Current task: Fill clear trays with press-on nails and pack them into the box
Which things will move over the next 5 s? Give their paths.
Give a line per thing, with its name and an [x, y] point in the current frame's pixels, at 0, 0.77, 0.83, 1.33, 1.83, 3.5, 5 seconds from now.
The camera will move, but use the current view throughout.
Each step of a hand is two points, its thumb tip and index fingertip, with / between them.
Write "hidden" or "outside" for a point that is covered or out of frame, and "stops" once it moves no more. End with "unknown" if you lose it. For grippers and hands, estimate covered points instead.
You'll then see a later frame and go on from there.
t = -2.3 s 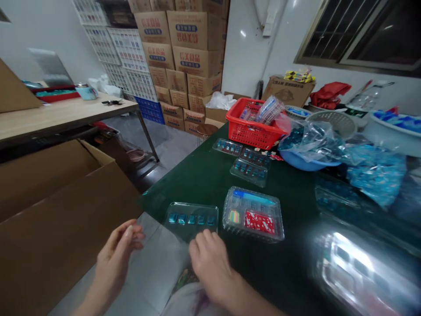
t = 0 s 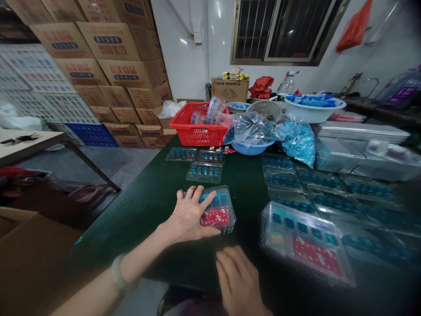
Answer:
clear lid with teal nails: [212, 208] [207, 202] [207, 200] [303, 217] [307, 231] [312, 236] [312, 236]
clear tray with red card and blue tool: [212, 212] [207, 205] [207, 203] [305, 225] [309, 240] [312, 240] [312, 240]
clear lid with teal nails: [204, 173] [204, 173] [204, 173] [204, 173] [204, 173] [176, 178] [114, 268]
left hand: [217, 232]/[216, 193] [209, 217]/[211, 184] [208, 216]/[211, 183] [327, 268]/[322, 206] [349, 285]/[333, 213] [162, 190]/[165, 195] [101, 276]/[107, 227]
right hand: [225, 263]/[218, 255] [223, 249]/[220, 229] [222, 244]/[220, 225] [215, 238]/[217, 224] [222, 234]/[219, 219] [219, 249]/[214, 240] [162, 262]/[156, 257]

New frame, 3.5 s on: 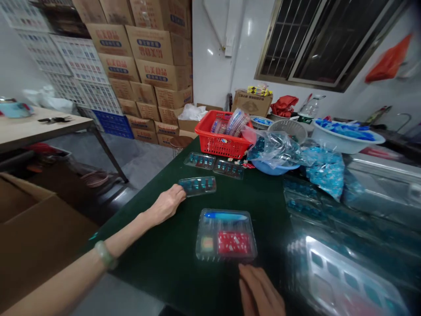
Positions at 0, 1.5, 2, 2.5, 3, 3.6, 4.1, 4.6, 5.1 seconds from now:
clear lid with teal nails: [197, 185] [144, 282] [162, 235] [234, 228] [229, 227] [229, 228] [231, 221] [231, 219] [229, 224]
left hand: [184, 197]/[185, 201] [135, 297]/[139, 233] [120, 252]/[174, 190] [251, 268]/[255, 206] [247, 269]/[246, 214] [245, 265]/[248, 214] [247, 252]/[248, 207] [248, 247]/[245, 205] [245, 264]/[246, 214]
right hand: [243, 280]/[238, 268] [190, 288]/[182, 278] [212, 294]/[209, 277] [243, 302]/[234, 287] [241, 299]/[232, 286] [257, 280]/[251, 267] [259, 251]/[253, 243] unknown

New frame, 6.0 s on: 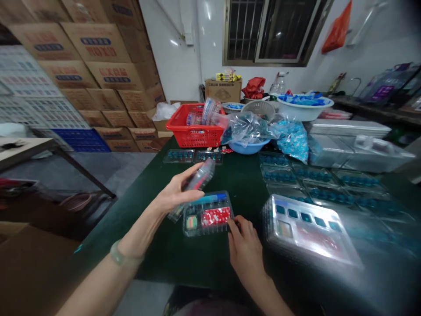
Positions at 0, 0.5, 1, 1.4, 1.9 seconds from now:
clear lid with teal nails: [192, 186] [184, 209] [201, 232] [199, 243] [280, 229]
clear tray with red card and blue tool: [193, 190] [188, 212] [205, 235] [202, 245] [271, 231]
left hand: [201, 194]/[204, 167] [163, 196]/[196, 189] [217, 265]/[218, 207] [179, 230]/[164, 201] [263, 202]/[252, 183]
right hand: [234, 234]/[228, 220] [226, 237]/[222, 223] [221, 229]/[219, 214] [230, 237]/[224, 222] [330, 245]/[312, 221]

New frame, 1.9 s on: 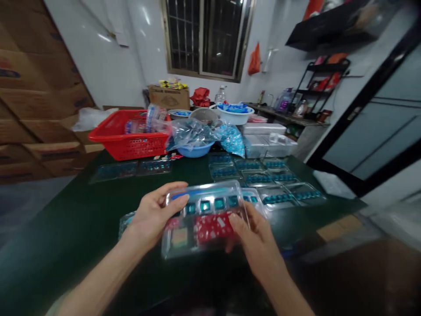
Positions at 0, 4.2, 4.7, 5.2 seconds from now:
stack of clear nail packs: [253, 205] [221, 251] [214, 244] [211, 246]
right hand: [234, 215]/[229, 202] [291, 249]/[268, 230] [246, 231]/[239, 220] [236, 235]/[235, 222]

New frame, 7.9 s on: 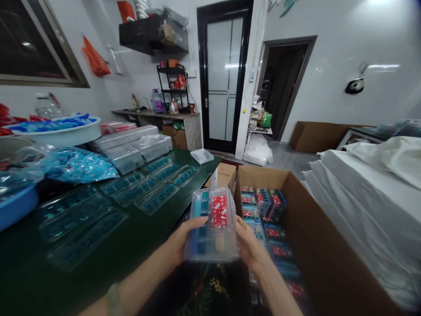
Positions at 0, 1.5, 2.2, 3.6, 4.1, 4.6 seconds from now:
stack of clear nail packs: [212, 225] [258, 209] [302, 196] [282, 223] [268, 216] [266, 217]
left hand: [207, 220]/[214, 221] [253, 207]/[255, 207] [303, 193]/[281, 175] [278, 227]/[288, 219] [272, 223]/[274, 217] [274, 225]/[273, 222]
right hand: [238, 223]/[231, 215] [287, 224]/[284, 214] [322, 212]/[314, 207] [292, 233]/[288, 230] [276, 226]/[271, 222] [274, 230]/[273, 230]

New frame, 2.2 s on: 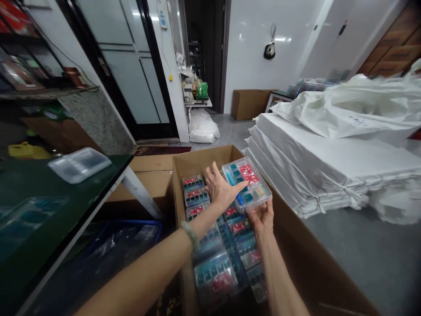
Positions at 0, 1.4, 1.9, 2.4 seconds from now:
stack of clear nail packs: [246, 185] [236, 205] [222, 204] [221, 205]
left hand: [246, 184]/[218, 165] [232, 213]/[241, 200] [227, 212]/[228, 202] [229, 212]/[228, 208]
right hand: [268, 196]/[260, 190] [246, 210]/[242, 208] [232, 210]/[227, 208] [231, 214]/[230, 214]

